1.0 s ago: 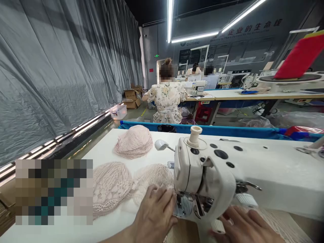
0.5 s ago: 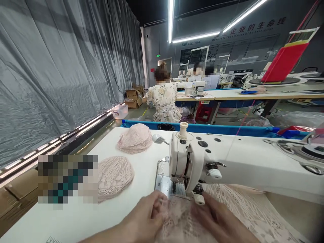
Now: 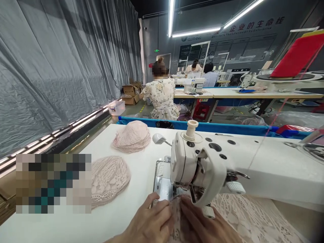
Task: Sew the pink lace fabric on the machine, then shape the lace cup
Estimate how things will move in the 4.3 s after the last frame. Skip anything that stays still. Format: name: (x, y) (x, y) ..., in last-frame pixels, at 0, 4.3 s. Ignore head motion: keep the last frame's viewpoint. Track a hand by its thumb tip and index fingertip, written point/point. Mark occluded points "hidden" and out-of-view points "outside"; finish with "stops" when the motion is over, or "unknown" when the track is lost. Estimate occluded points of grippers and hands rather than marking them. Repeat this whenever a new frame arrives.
pink lace bra cup: (177, 221) (178, 230)
left hand: (174, 215)/(177, 217) (175, 220)/(167, 225)

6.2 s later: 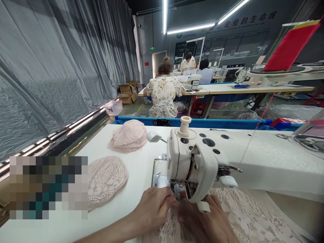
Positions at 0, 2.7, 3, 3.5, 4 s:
pink lace bra cup: (172, 226) (174, 207) (177, 206) stops
left hand: (171, 197)/(172, 208) (174, 228)/(171, 223) (173, 223)/(170, 228) (176, 228)/(171, 230) (172, 217)/(174, 225)
right hand: (185, 209)/(180, 202) (181, 239)/(179, 227) (189, 229)/(186, 235) (192, 234)/(186, 237) (191, 234)/(183, 235)

